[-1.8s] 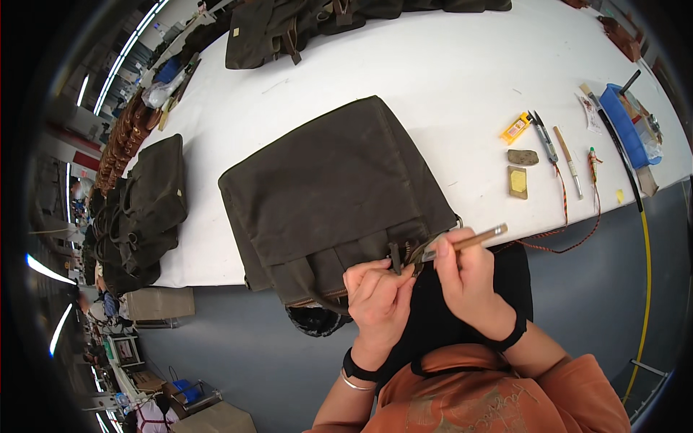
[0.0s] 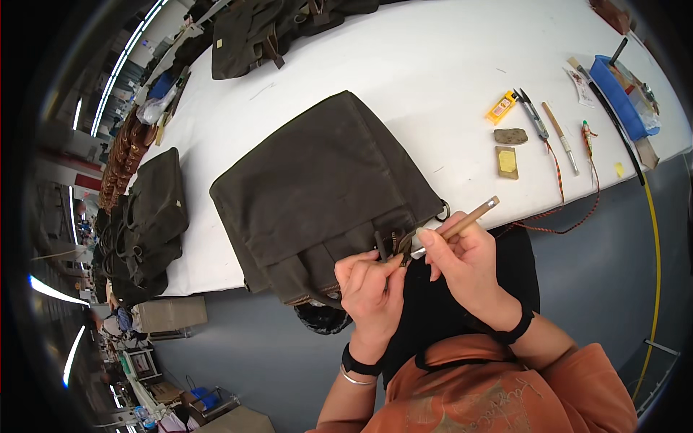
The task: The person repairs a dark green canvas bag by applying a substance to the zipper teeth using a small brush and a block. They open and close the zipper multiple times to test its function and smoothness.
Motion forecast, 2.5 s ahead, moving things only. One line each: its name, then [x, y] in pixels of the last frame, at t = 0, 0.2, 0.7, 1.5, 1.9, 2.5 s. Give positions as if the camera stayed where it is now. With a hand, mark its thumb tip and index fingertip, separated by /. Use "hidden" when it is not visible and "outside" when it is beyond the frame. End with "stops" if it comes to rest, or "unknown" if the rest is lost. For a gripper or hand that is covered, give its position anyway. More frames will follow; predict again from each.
right hand: [424, 232]/[430, 236] [416, 230]/[419, 241] [411, 241]/[418, 249] [415, 226]/[421, 235] [415, 233]/[420, 242] [420, 223]/[425, 234]

